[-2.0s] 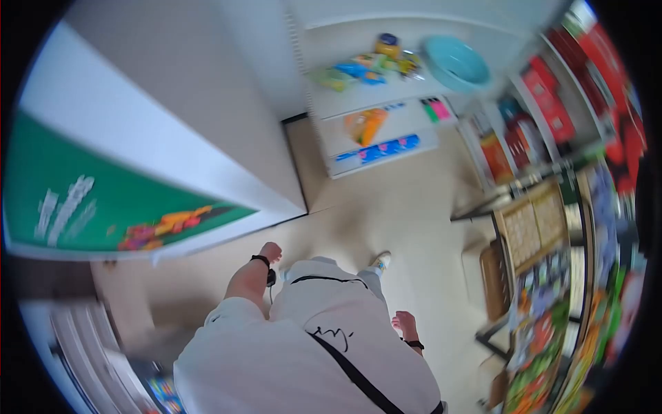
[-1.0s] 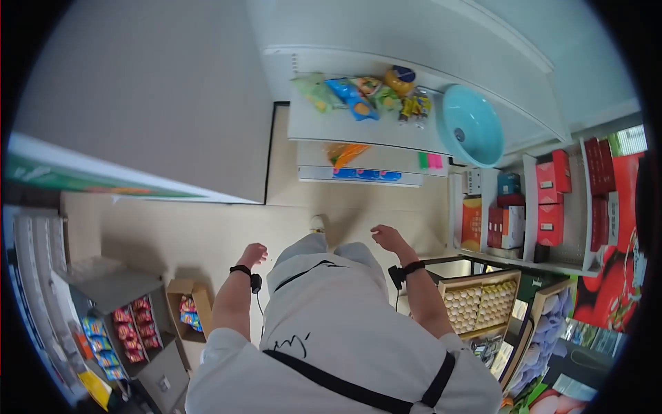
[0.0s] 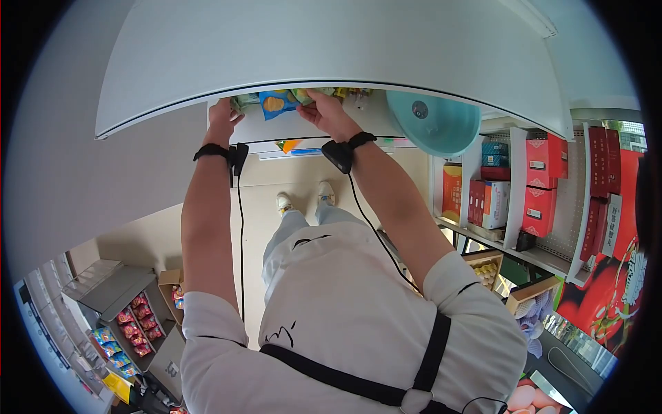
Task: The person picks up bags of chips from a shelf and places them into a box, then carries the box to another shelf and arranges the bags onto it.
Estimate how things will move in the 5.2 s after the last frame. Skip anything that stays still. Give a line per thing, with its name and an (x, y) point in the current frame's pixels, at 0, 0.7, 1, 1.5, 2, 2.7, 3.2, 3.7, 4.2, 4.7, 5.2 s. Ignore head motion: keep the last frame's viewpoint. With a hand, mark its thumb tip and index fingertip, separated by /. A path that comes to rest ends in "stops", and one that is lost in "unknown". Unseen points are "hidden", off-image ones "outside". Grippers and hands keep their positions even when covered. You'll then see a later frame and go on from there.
pale green snack bag: (244, 101) (232, 108) (234, 110) (235, 112) (233, 110) (228, 110) stops
crumpled green Lay's chip bag: (304, 96) (304, 98) (304, 99) (306, 100) (302, 99) (304, 100) (318, 110) (296, 158) (275, 143) (304, 100) (307, 97)
left hand: (231, 92)/(234, 99) (227, 112)/(222, 115) (232, 110)/(212, 109) (233, 114)/(212, 107) (231, 119)/(211, 110) (246, 137)/(234, 131) (243, 137)/(233, 128) (289, 175)/(296, 145) (266, 153)/(270, 141) (256, 242)/(258, 234) (219, 306)/(223, 297)
right hand: (308, 87)/(302, 94) (308, 110)/(302, 114) (309, 103)/(304, 108) (303, 107)/(297, 108) (299, 108)/(294, 111) (296, 109)/(292, 112) (334, 128)/(328, 122) (328, 135)/(318, 125) (283, 154)/(284, 139) (311, 113)/(317, 102) (309, 183)/(314, 164)

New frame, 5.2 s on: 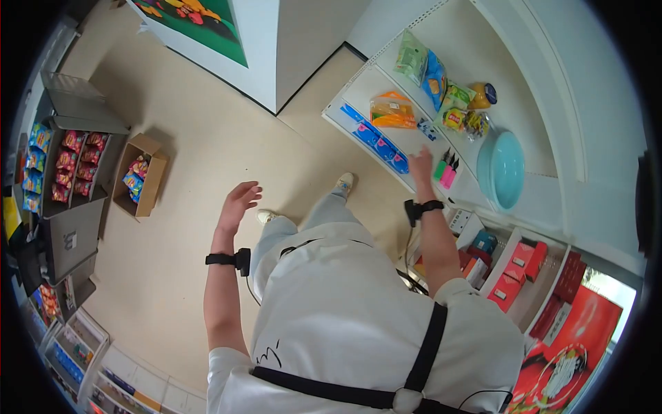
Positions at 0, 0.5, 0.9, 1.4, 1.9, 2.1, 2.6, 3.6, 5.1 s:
cardboard box of chip bags: (139, 176) (139, 176) (139, 176) (139, 176) (139, 176) (139, 176) (139, 176) (140, 171) (271, 266)
left hand: (257, 189)/(261, 185) (198, 196)/(206, 194) (183, 169)/(190, 167) (163, 144)/(171, 143) (116, 199)/(121, 197) (111, 219)/(116, 218) (137, 232)/(141, 232) (138, 208)/(139, 207) (197, 259)/(201, 254)
right hand: (411, 155)/(421, 146) (348, 218)/(355, 210) (324, 189)/(326, 197) (297, 157)/(297, 159) (202, 170)/(205, 172) (159, 181)/(163, 180) (157, 170)/(160, 167) (158, 154)/(160, 153) (304, 332)/(303, 326)

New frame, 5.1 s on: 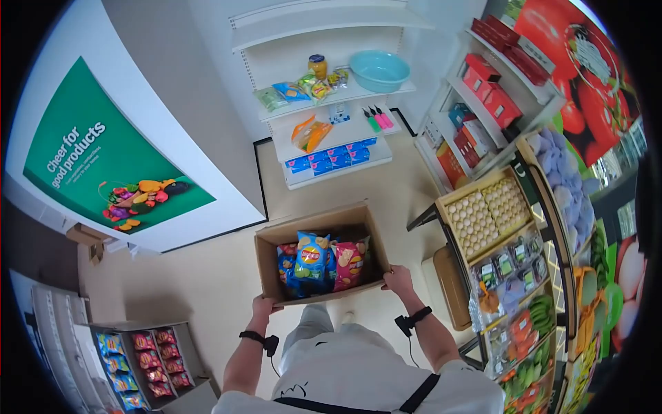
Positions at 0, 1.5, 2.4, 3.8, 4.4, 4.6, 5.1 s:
cardboard box of chip bags: (321, 257) (328, 186) (306, 237) (300, 239) stops
pink Lay's chip bag: (348, 263) (348, 263) (348, 263) (306, 227) (295, 235) (295, 234) (294, 248)
lime green Lay's chip bag: hidden hidden hidden (294, 214) (294, 214) (294, 214) (307, 224)
left hand: (274, 300)/(275, 296) (309, 229)/(306, 229) (302, 273)/(299, 273) (310, 234)/(302, 235) (299, 234)/(291, 234) (298, 233)/(292, 235) (298, 247)/(290, 250)
right hand: (388, 276)/(385, 276) (380, 163)/(376, 162) (337, 213)/(335, 211) (311, 225)/(310, 222) (300, 233)/(297, 231) (299, 235)/(296, 233) (307, 223)/(308, 219)

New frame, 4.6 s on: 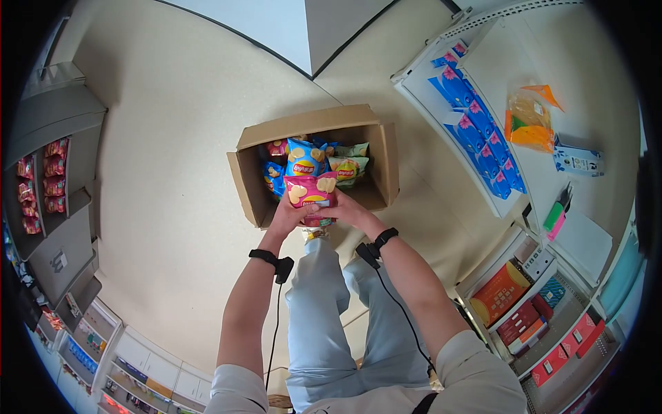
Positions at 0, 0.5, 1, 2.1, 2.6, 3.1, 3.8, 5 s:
pink Lay's chip bag: (311, 196) (290, 190) (293, 188) hidden hidden hidden hidden hidden
lime green Lay's chip bag: (348, 171) (345, 171) (324, 206) (278, 338) hidden hidden hidden hidden
lime green Lay's chip bag with white sticker: (352, 151) (352, 151) (352, 151) (430, 253) (509, 407) (554, 410) hidden hidden
left hand: (317, 206)/(305, 184) (294, 199)/(281, 183) (322, 220)/(310, 180) (252, 329)/(267, 281) unknown
right hand: (316, 212)/(316, 188) (349, 170)/(356, 162) (341, 193)/(342, 188) (448, 275)/(469, 242) outside/(533, 398) unknown

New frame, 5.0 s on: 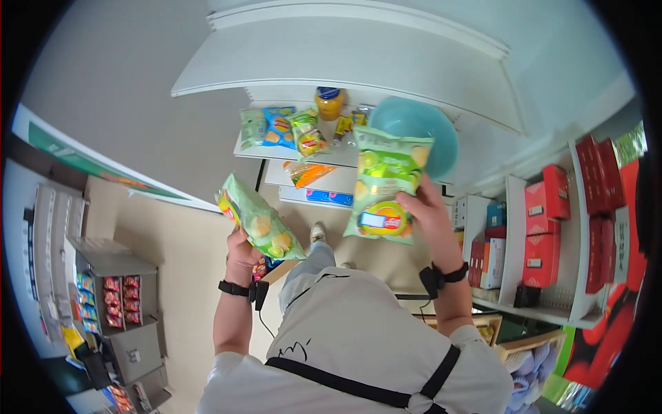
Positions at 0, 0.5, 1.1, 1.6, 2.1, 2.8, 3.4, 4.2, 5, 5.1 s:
lime green Lay's chip bag: (259, 219) (211, 128) (182, 72) (176, 55) (181, 47) (198, 41) (216, 24) stops
lime green Lay's chip bag with white sticker: (388, 185) (368, 90) (287, 33) (279, 22) (283, 23) (289, 23) (267, 21) (269, 13) stops
left hand: (239, 228)/(261, 202) (195, 131)/(203, 126) (167, 75)/(175, 71) (162, 56)/(169, 55) (169, 46)/(174, 48) (185, 34)/(195, 34) (206, 18)/(213, 19) (204, 22)/(204, 19) stops
right hand: (399, 197)/(399, 164) (377, 81)/(381, 65) (282, 22)/(288, 17) (276, 16)/(277, 10) (283, 17)/(284, 13) (289, 12)/(289, 14) (267, 11)/(270, 13) (265, 10)/(269, 9) (269, 10)/(275, 12) (270, 9)/(275, 12)

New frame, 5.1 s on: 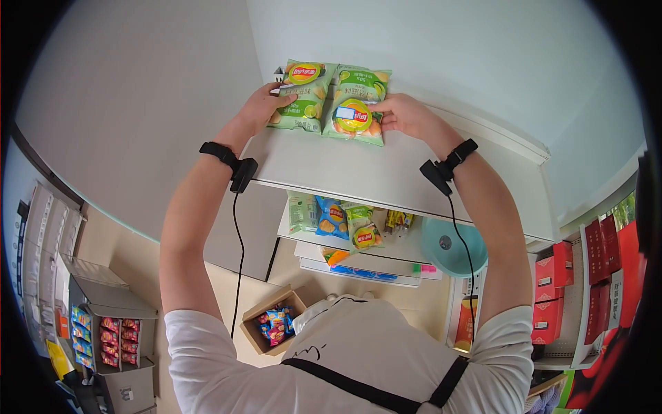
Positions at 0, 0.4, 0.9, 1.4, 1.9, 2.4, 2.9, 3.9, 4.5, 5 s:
lime green Lay's chip bag with white sticker: (357, 105) (365, 107) (384, 123) (386, 131) (385, 134) (351, 104) stops
left hand: (296, 95)/(287, 87) (291, 97)/(276, 91) (275, 104)/(259, 92) (270, 105)/(256, 95) (284, 102)/(272, 93) (292, 105)/(278, 95) (291, 106)/(277, 95) (289, 110)/(276, 97) (289, 120)/(279, 96) (285, 123)/(279, 96)
right hand: (368, 105)/(366, 106) (377, 106)/(375, 110) (379, 106)/(385, 96) (377, 117)/(391, 114) (377, 120)/(379, 124) (350, 92)/(353, 94) (355, 97)/(356, 99) (358, 99)/(360, 104) stops

